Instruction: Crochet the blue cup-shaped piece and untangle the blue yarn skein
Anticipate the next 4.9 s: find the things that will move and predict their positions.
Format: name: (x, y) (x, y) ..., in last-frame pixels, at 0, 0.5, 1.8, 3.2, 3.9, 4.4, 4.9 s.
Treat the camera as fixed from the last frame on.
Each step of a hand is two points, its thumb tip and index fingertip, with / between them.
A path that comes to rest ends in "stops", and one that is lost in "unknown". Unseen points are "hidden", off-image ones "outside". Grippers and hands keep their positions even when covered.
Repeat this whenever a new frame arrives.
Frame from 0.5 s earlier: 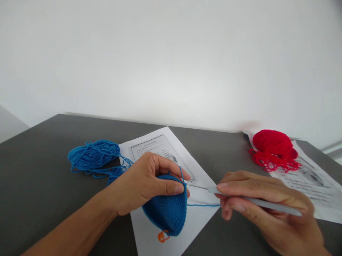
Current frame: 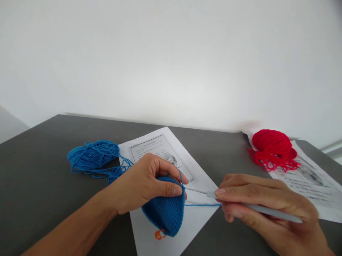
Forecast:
blue crocheted cup-shaped piece: (166, 209) (175, 201) (189, 209) (189, 202) (190, 197) (178, 195) (180, 193)
gray crochet hook: (243, 204) (224, 178) (235, 190) (239, 201) (225, 206) (202, 194) (193, 186)
left hand: (191, 193)/(187, 189) (194, 181)/(191, 179) (196, 183)/(191, 166) (185, 175)/(185, 161) (187, 175)/(188, 160) (197, 170)/(189, 158) (189, 171)/(186, 159)
right hand: (224, 206)/(214, 193) (226, 169)/(216, 176) (227, 193)/(213, 184) (220, 194)/(207, 189) (209, 196)/(199, 185) (202, 213)/(187, 193) (209, 213)/(187, 193)

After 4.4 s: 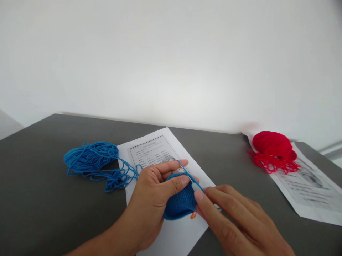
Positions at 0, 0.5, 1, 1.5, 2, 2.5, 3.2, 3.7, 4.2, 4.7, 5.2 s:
blue crocheted cup-shaped piece: (181, 200) (182, 197) (183, 197) (184, 205) (180, 208) (184, 208) (184, 196) (188, 205) (188, 202) (187, 205) (184, 199)
gray crochet hook: (206, 200) (196, 191) (215, 203) (249, 205) (253, 227) (229, 185) (223, 184) (224, 190) (231, 208) (224, 197) (223, 228)
left hand: (200, 174)/(191, 161) (191, 175)/(187, 161) (188, 179)/(191, 169) (194, 189)/(197, 176) (189, 194)/(193, 185) (194, 187)/(198, 180) (192, 177)/(192, 166) (205, 188)/(199, 176) (205, 184)/(197, 178) (197, 182)/(192, 162) (194, 170)/(188, 155)
right hand: (205, 219)/(190, 199) (214, 220)/(190, 199) (227, 216)/(210, 203) (228, 200)/(217, 195) (237, 220)/(219, 211) (230, 177)/(220, 185) (224, 177)/(210, 173) (221, 189)/(211, 180) (211, 198)/(203, 189) (210, 190)/(202, 183) (205, 205)/(194, 191)

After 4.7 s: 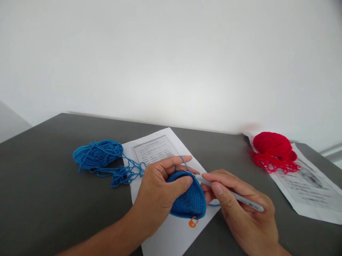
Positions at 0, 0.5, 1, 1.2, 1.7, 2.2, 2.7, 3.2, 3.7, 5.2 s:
blue crocheted cup-shaped piece: (189, 198) (186, 192) (186, 196) (184, 198) (187, 197) (186, 193) (183, 203) (179, 201) (175, 202) (193, 199)
gray crochet hook: (223, 189) (222, 217) (228, 213) (233, 218) (232, 211) (220, 224) (235, 210) (246, 199) (251, 205) (223, 180)
left hand: (198, 177)/(193, 159) (195, 166)/(190, 152) (199, 169)/(191, 150) (199, 171)/(192, 152) (198, 171)/(189, 149) (198, 169)/(192, 149) (200, 177)/(197, 155) (199, 177)/(197, 157) (195, 182)/(197, 169) (205, 181)/(198, 164)
right hand: (211, 184)/(203, 177) (205, 198)/(196, 185) (211, 201)/(202, 188) (211, 205)/(200, 192) (213, 202)/(202, 189) (207, 204)/(196, 188) (221, 203)/(215, 188) (228, 194)/(222, 185) (233, 200)/(226, 191) (218, 178)/(214, 169)

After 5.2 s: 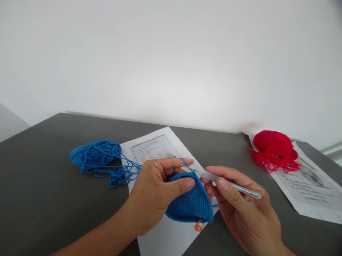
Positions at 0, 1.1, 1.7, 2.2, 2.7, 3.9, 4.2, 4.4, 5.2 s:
blue crocheted cup-shaped piece: (191, 201) (187, 202) (187, 195) (188, 190) (192, 197) (187, 197) (183, 196) (181, 195) (184, 193)
gray crochet hook: (222, 181) (238, 194) (235, 199) (221, 209) (220, 201) (220, 205) (219, 212) (205, 198) (204, 194)
left hand: (204, 182)/(196, 164) (196, 181)/(189, 164) (191, 174)/(185, 158) (187, 173)/(188, 159) (190, 173)/(190, 153) (195, 169)/(187, 149) (194, 169)/(186, 153) (195, 169)/(187, 154) (187, 170)/(185, 152)
right hand: (216, 179)/(212, 170) (221, 189)/(213, 183) (218, 194)/(206, 184) (206, 199)/(197, 187) (204, 194)/(200, 177) (205, 194)/(197, 180) (208, 196)/(195, 186) (210, 206)/(190, 191) (220, 212)/(200, 203)

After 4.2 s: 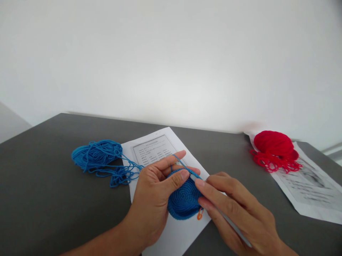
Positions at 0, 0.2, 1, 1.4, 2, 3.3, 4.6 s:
blue crocheted cup-shaped piece: (184, 196) (182, 195) (185, 192) (185, 194) (183, 199) (187, 194) (170, 197)
gray crochet hook: (220, 211) (206, 198) (204, 194) (210, 198) (248, 211) (224, 214) (244, 207)
left hand: (195, 169)/(187, 153) (196, 169)/(187, 154) (188, 170)/(186, 152) (188, 175)/(187, 154) (192, 180)/(191, 157) (197, 166)/(189, 150) (189, 178)/(191, 165)
right hand: (209, 195)/(196, 185) (211, 206)/(191, 190) (220, 212)/(201, 203) (218, 217)/(200, 210) (232, 203)/(214, 198) (207, 197)/(195, 181) (229, 201)/(215, 191)

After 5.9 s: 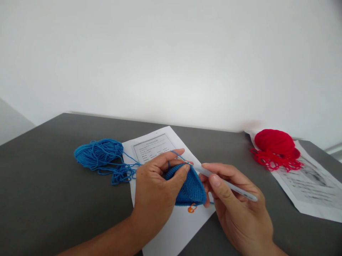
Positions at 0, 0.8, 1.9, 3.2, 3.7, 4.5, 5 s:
blue crocheted cup-shaped piece: (189, 188) (189, 188) (193, 196) (192, 201) (193, 193) (191, 188) (192, 192)
gray crochet hook: (220, 181) (216, 182) (219, 174) (234, 184) (234, 195) (229, 188) (233, 190)
left hand: (189, 164)/(187, 158) (182, 168)/(182, 149) (190, 170)/(182, 154) (187, 170)/(184, 154) (185, 172)/(183, 151) (185, 166)/(181, 149) (186, 165)/(181, 148)
right hand: (211, 176)/(206, 168) (201, 179)/(195, 170) (213, 174)/(209, 167) (222, 181)/(217, 180) (219, 190)/(210, 180) (215, 185)/(209, 176) (219, 186)/(213, 180)

